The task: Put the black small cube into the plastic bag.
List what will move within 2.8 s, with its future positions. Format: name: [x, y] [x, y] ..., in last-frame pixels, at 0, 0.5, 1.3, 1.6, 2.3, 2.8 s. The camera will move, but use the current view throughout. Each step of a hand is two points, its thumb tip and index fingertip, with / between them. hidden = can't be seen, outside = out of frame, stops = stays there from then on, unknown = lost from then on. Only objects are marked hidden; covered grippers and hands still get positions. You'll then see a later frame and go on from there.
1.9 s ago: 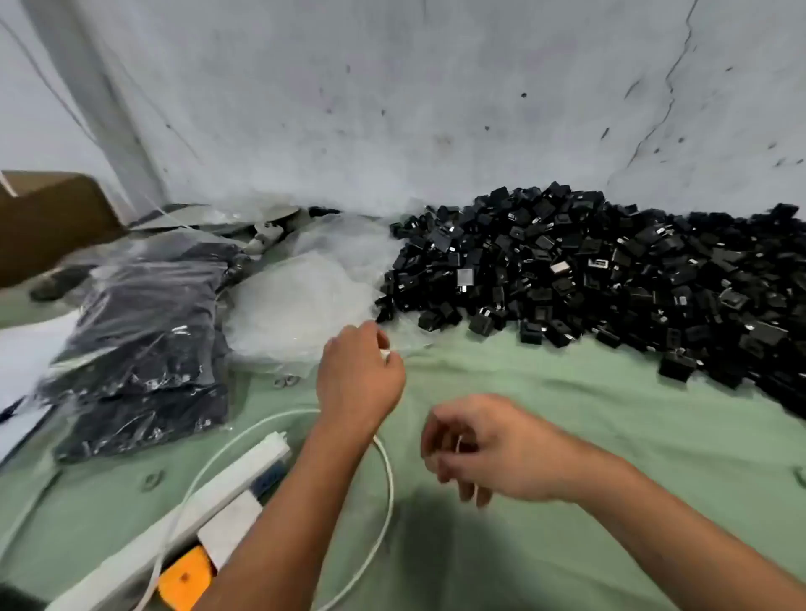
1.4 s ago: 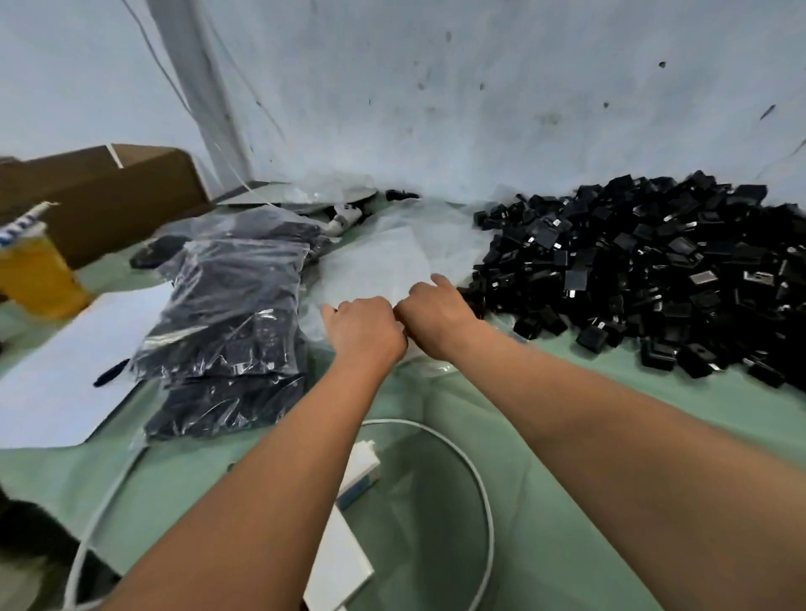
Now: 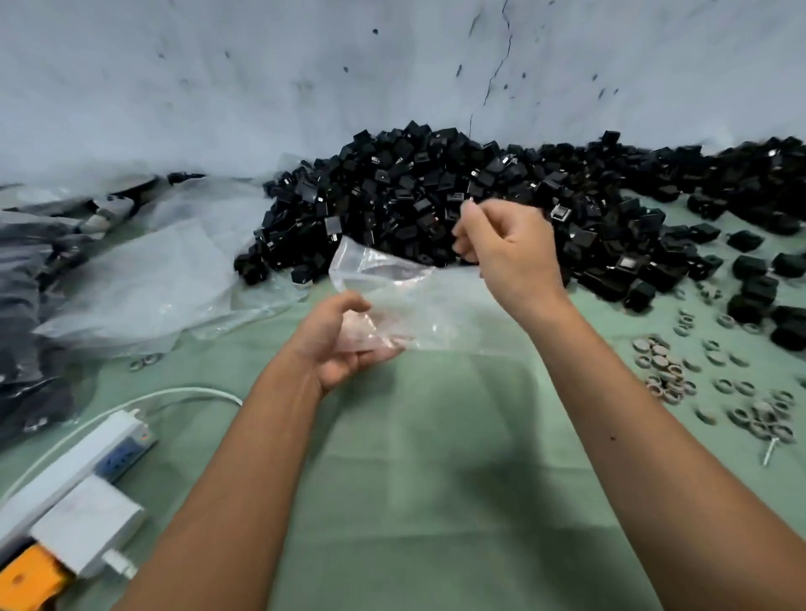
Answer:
clear plastic zip bag: [422, 306] [425, 346] [427, 358] [425, 355] stops
small black charger cube: hidden [424, 268] [424, 268] [424, 268] [425, 267] [550, 282]
left hand: [374, 309]/[386, 310] [350, 296]/[330, 293] [399, 338]/[381, 306] [395, 315]/[382, 288] [382, 318]/[366, 288] [505, 324]/[541, 307]
right hand: [466, 203]/[457, 239] [433, 321]/[437, 288] [410, 343]/[421, 302] [414, 339]/[423, 300] [435, 277]/[429, 274] [552, 256]/[537, 275]

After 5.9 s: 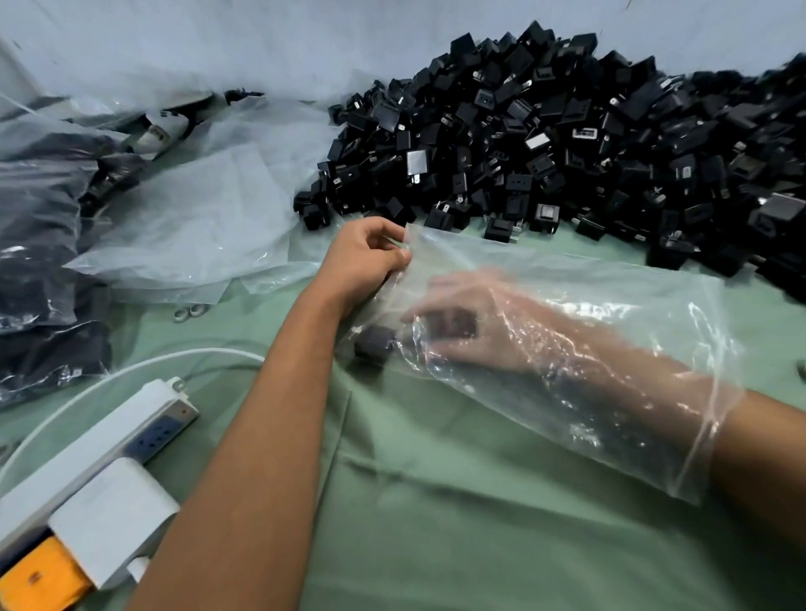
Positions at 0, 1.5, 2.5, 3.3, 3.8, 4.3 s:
clear plastic zip bag: [548, 346] [517, 347] [512, 342] [522, 319] [531, 327] [535, 333]
small black charger cube: [374, 344] [378, 366] stops
small black charger cube: [499, 231] [570, 216] [646, 345] [475, 333] [392, 327] [377, 334]
left hand: [402, 261]/[406, 248] [548, 296]/[555, 285] [691, 283]/[690, 292] [697, 249]/[697, 284] [321, 234]/[324, 241] [341, 236]/[342, 243]
right hand: [423, 348]/[411, 324] [572, 232]/[575, 206] [656, 370]/[643, 355] unknown

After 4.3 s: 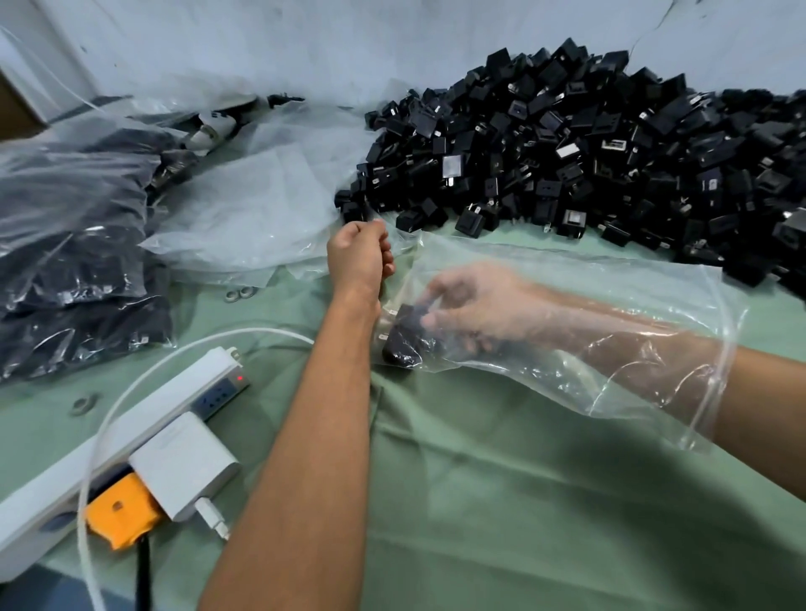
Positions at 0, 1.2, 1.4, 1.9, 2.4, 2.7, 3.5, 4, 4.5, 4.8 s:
clear plastic zip bag: [560, 328] [539, 331] [547, 332] [521, 337] [519, 331] [523, 337] [547, 323] [559, 324] [550, 328] [545, 327]
small black charger cube: [470, 223] [470, 223] [470, 223] [461, 235] [721, 256] [729, 318] [551, 300] [451, 290] [423, 290] [416, 292]
left hand: [380, 231]/[382, 238] [403, 264]/[417, 256] [417, 243]/[424, 227] [449, 249]/[444, 229] [693, 279]/[655, 275] [680, 294]/[678, 285] [655, 203]/[642, 240] [391, 216]/[402, 238] [384, 234]/[388, 242] [362, 220]/[368, 234]
right hand: [419, 324]/[418, 313] [714, 333]/[693, 347] [642, 192]/[626, 205] [474, 242]/[459, 236] [682, 243]/[739, 244] [721, 327]/[704, 304] unknown

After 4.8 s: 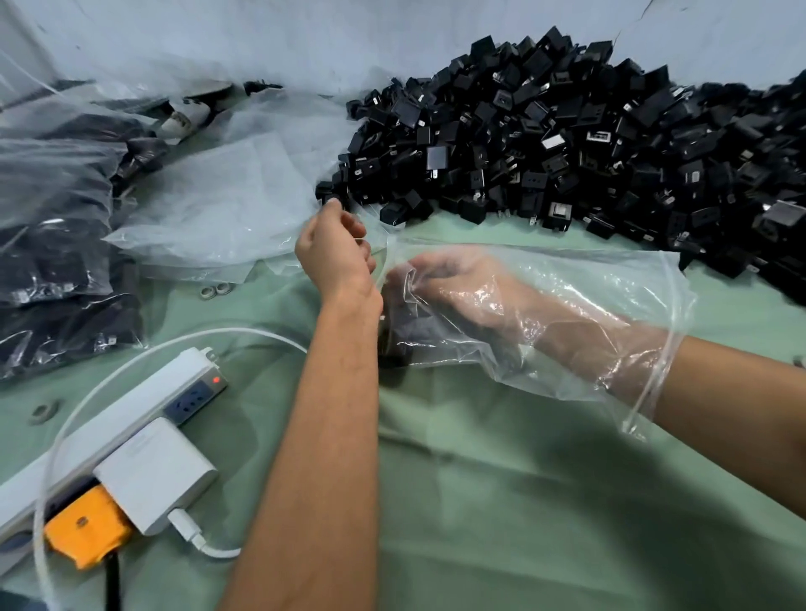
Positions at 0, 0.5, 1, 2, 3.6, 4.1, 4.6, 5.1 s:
clear plastic zip bag: [531, 321] [531, 326] [535, 328] [517, 329] [538, 313] [547, 311] [551, 317] [546, 322]
small black charger cube: [401, 287] [397, 298] [409, 304] stops
small black charger cube: hidden hidden hidden [685, 257] hidden [442, 301] [441, 283] [431, 279]
left hand: [343, 212]/[350, 227] [329, 211]/[339, 226] [359, 190]/[374, 212] [470, 208]/[462, 246] [695, 155]/[664, 215] [390, 217]/[392, 244] [397, 219]/[393, 250] [398, 216]/[399, 252]
right hand: [414, 290]/[398, 286] [420, 320]/[398, 281] [397, 333]/[392, 278] [717, 256]/[695, 250] unknown

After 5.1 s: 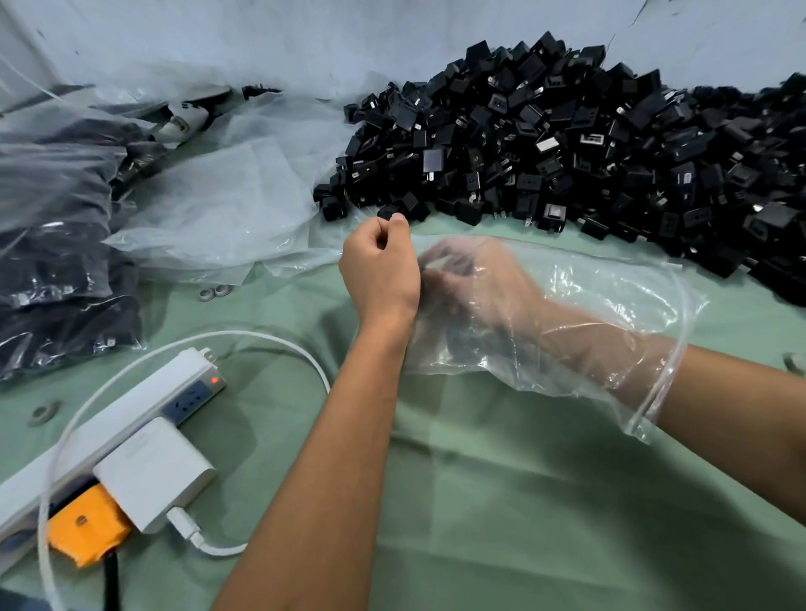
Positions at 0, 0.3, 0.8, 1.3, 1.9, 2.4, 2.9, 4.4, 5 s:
clear plastic zip bag: [542, 321] [540, 322] [536, 318] [536, 321] [538, 322] [505, 329] [489, 327] [524, 312] [538, 316]
small black charger cube: [427, 280] [426, 280] [405, 283] [403, 284] hidden hidden [410, 286] stops
small black charger cube: hidden hidden hidden hidden hidden hidden hidden [469, 298] [458, 271]
left hand: [395, 218]/[395, 253] [394, 216]/[392, 252] [340, 227]/[349, 242] [339, 219]/[351, 236] [402, 211]/[420, 242] [459, 257]/[455, 273] [664, 299]/[655, 285] [453, 174]/[460, 215] [409, 216]/[409, 256]
right hand: [427, 270]/[421, 263] [426, 272]/[426, 267] [409, 270]/[409, 276] [411, 295]/[408, 266] [441, 314]/[419, 285] [618, 319]/[608, 314] [682, 274]/[714, 268] [462, 312]/[465, 306] [449, 288]/[454, 272]

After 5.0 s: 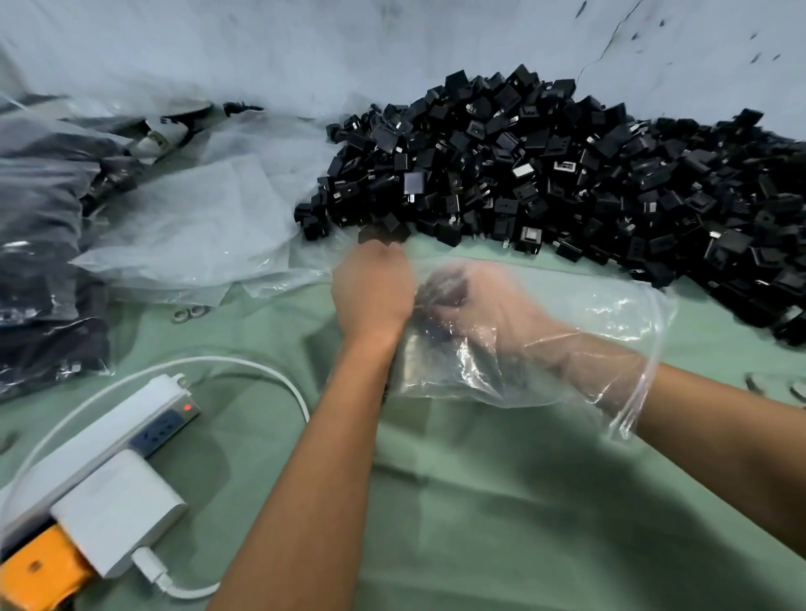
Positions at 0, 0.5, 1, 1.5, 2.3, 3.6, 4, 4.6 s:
clear plastic zip bag: [516, 336] [501, 348] [496, 347] [494, 346] [502, 349] [518, 350] stops
small black charger cube: [438, 292] [420, 287] [419, 288] [414, 288] [401, 290] [401, 284] [401, 284] hidden
left hand: [389, 239]/[390, 278] [348, 252]/[357, 263] [400, 285]/[403, 283] [391, 286]/[394, 276] [376, 275]/[385, 270] [389, 265]/[409, 258] [387, 268]/[409, 262] [417, 252]/[434, 252]
right hand: [429, 309]/[434, 293] [417, 303]/[413, 289] [423, 296]/[426, 285] [421, 289]/[425, 277] [432, 294]/[409, 274] [415, 317]/[410, 321] [411, 328]/[399, 333] [416, 347]/[407, 349]

